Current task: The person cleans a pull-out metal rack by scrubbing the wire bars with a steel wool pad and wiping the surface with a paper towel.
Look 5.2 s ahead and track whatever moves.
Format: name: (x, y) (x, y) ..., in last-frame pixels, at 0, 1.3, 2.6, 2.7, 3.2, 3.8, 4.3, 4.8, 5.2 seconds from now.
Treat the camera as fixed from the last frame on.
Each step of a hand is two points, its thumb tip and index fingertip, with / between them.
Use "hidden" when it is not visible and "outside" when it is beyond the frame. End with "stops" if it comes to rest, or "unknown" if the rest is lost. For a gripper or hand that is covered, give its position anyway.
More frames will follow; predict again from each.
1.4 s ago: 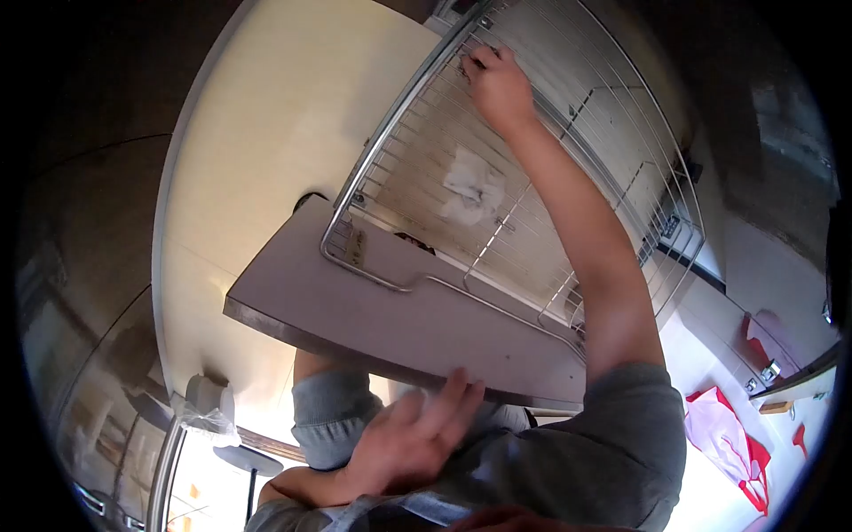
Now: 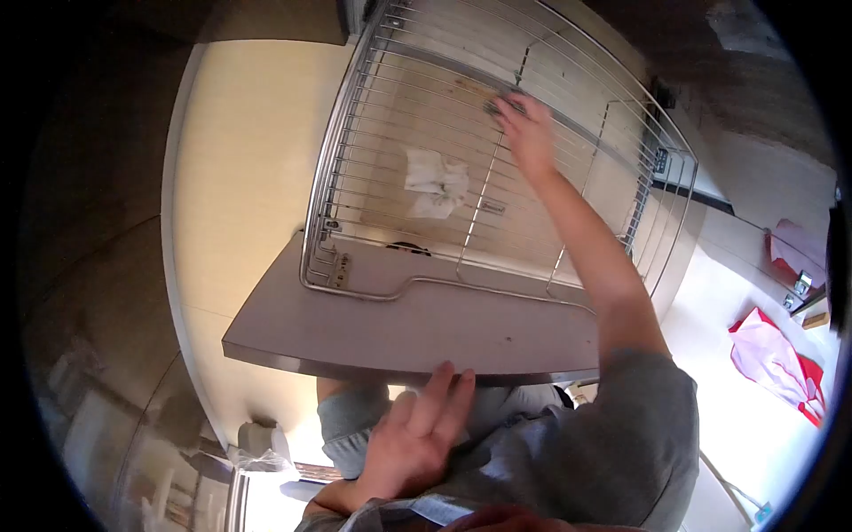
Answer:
steel wool pad: (505, 105) (453, 104) (471, 241) (469, 207) (396, 156) (487, 255) (451, 170) (425, 163) (406, 159)
crumpled white paper towel: (435, 184) (435, 184) (413, 257) (405, 267) (405, 267) (443, 261) stops
left hand: (437, 428)/(471, 380) (437, 422)/(470, 374) (444, 431)/(463, 392) (443, 431)/(462, 393) (442, 431)/(461, 394) (445, 427)/(462, 392) (443, 422)/(462, 388) (444, 427)/(454, 394) (445, 434)/(463, 398)
right hand: (498, 119)/(497, 100) (444, 107)/(442, 86) (472, 254)/(454, 217) (463, 223)/(454, 185) (395, 153)/(385, 137) (494, 274)/(478, 266) (449, 169)/(443, 154) (435, 160)/(425, 147) (422, 161)/(411, 148)

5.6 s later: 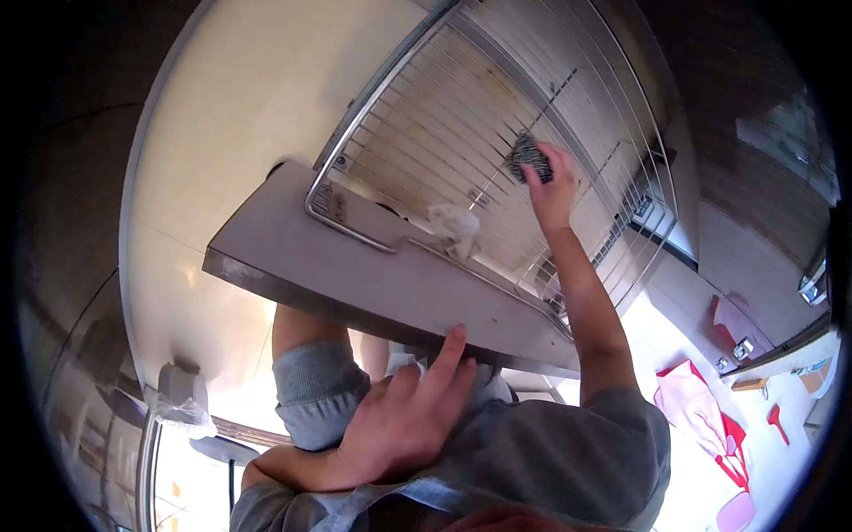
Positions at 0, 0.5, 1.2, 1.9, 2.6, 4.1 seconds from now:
steel wool pad: (528, 160) (489, 139) (493, 140) (497, 123) (470, 140) (478, 183)
left hand: (436, 406)/(465, 368) (440, 406)/(464, 369) (436, 409)/(462, 371) (433, 412)/(455, 379) (436, 413)/(451, 381) (416, 418)/(433, 393)
right hand: (529, 163)/(535, 146) (498, 150)/(493, 132) (499, 147)/(495, 130) (498, 124)/(501, 108) (477, 150)/(473, 132) (478, 188)/(472, 169)

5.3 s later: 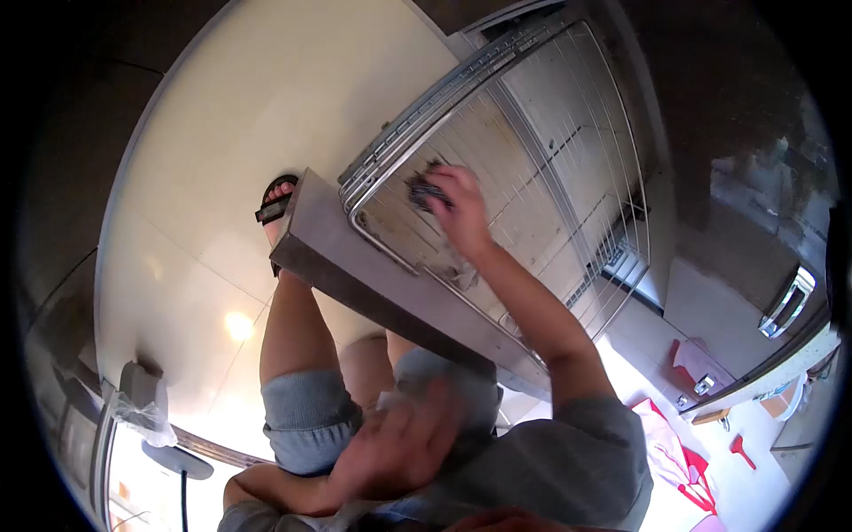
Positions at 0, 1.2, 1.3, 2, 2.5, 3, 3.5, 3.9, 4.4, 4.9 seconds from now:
steel wool pad: (426, 190) (413, 177) (456, 217) (475, 220) (463, 210) (425, 195) (411, 157) (407, 168) (405, 166) (469, 282)
crumpled white paper towel: (459, 270) (459, 270) (459, 270) (459, 270) (459, 270) (459, 270) (459, 270) (459, 270) (459, 270) (480, 278)
left hand: (424, 433)/(449, 404) (428, 442)/(443, 421) (431, 443)/(449, 419) (424, 442)/(447, 417) (427, 435)/(447, 412) (435, 427)/(456, 401) (436, 432)/(457, 406) (427, 433)/(452, 407) (431, 432)/(453, 409) (473, 446)/(498, 419)
right hand: (432, 198)/(429, 176) (413, 187)/(405, 164) (457, 227)/(450, 205) (474, 225)/(470, 206) (465, 217)/(461, 197) (424, 202)/(418, 187) (399, 185)/(387, 170) (406, 199)/(395, 185) (405, 186)/(393, 169) (474, 292)/(462, 274)

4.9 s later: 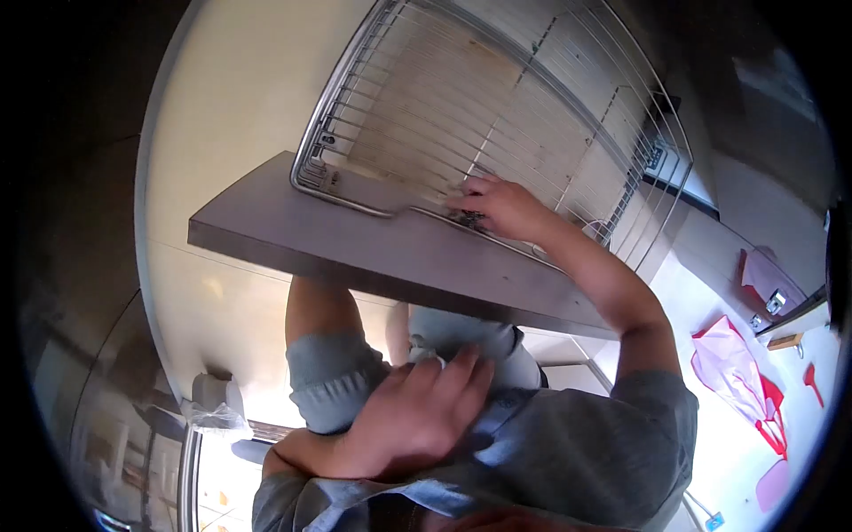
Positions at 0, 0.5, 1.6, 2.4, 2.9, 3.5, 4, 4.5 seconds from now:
steel wool pad: (469, 213) (575, 327) (526, 158) (565, 161) (542, 147) (534, 140) (530, 129) (565, 153)
crumpled white paper towel: (462, 205) (631, 373) (526, 330) (516, 328) stops
left hand: (459, 402)/(486, 368) (537, 326)/(521, 296) (552, 290)/(546, 286) stops
right hand: (478, 222)/(459, 206) (568, 326)/(565, 289) (525, 153)/(531, 145) (557, 161)/(570, 153) (537, 142)/(544, 141) (528, 142)/(538, 139) (520, 118)/(532, 113) (555, 144)/(564, 141)

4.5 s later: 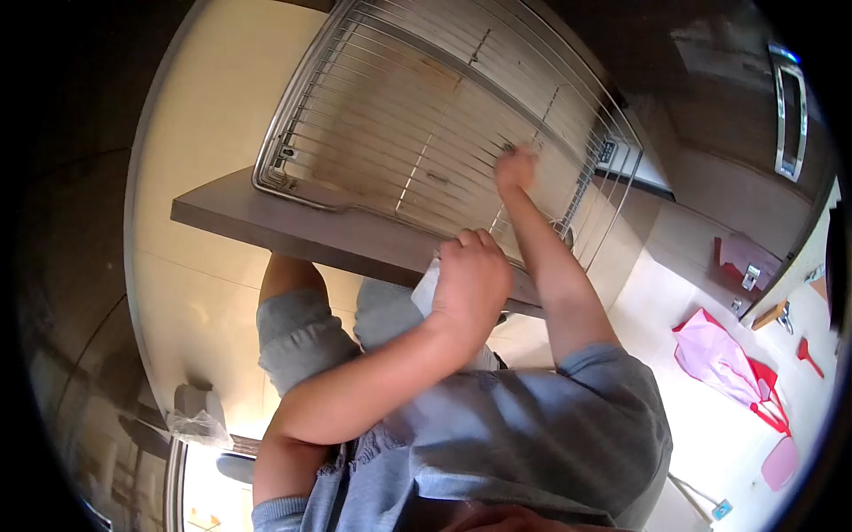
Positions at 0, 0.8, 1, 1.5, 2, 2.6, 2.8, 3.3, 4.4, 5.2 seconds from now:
steel wool pad: (509, 153) (473, 112) (440, 94) (440, 94) (509, 120) (530, 118) (462, 60) (555, 118) (309, 100) (289, 153)
crumpled white paper towel: (426, 289) (424, 289) (420, 290) (418, 290) (414, 294) (412, 298) (410, 296) (410, 296) (354, 342) (366, 340)
left hand: (481, 268)/(475, 263) (479, 265)/(474, 258) (479, 266)/(474, 260) (479, 267)/(471, 262) (480, 268)/(476, 262) (480, 275)/(475, 266) (477, 272)/(473, 264) (479, 273)/(475, 264) (440, 324)/(439, 292) (447, 322)/(444, 293)
right hand: (498, 145)/(507, 142) (468, 111)/(473, 106) (437, 94)/(447, 88) (438, 103)/(449, 96) (501, 119)/(511, 118) (534, 111)/(542, 113) (451, 59)/(462, 60) (552, 110)/(563, 113) (304, 109)/(305, 102) (285, 152)/(285, 143)

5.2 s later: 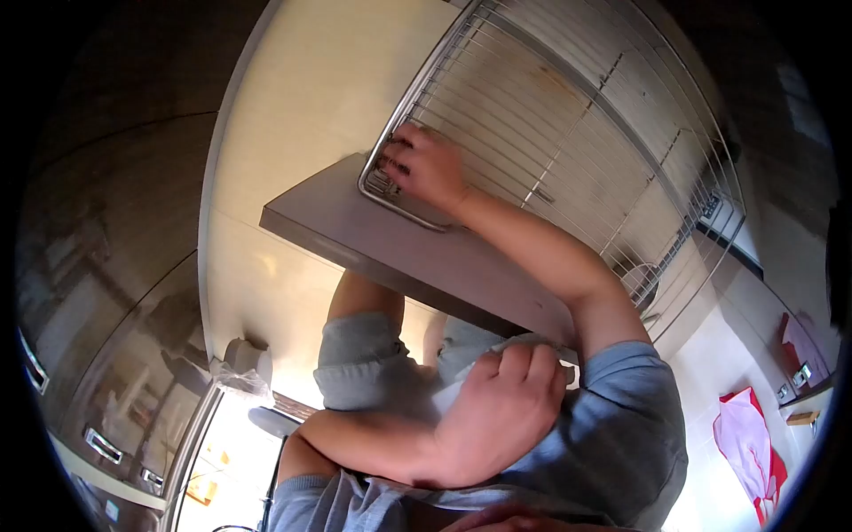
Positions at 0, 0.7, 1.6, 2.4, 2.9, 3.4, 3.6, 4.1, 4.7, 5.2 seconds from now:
steel wool pad: (394, 157) (397, 146) (448, 87) (415, 105) (428, 92) (406, 98) outside (378, 165) (438, 189) (480, 96)
crumpled white paper towel: (449, 395) (437, 373) (431, 363) (424, 361) (424, 361) (419, 363) (419, 366) (423, 366) (425, 353) (421, 350)
left hand: (533, 396)/(539, 367) (524, 365)/(532, 328) (514, 348)/(524, 300) (512, 349)/(521, 301) (514, 350)/(523, 302) (511, 349)/(515, 317) (507, 355)/(518, 309) (510, 350)/(516, 304) stops
right hand: (390, 155)/(390, 145) (399, 151)/(398, 145) (455, 91)/(456, 72) (402, 129)/(409, 125) (426, 99)/(423, 92) (398, 110)/(400, 98) outside (382, 179)/(373, 171) (426, 186)/(413, 179) (467, 97)/(475, 74)

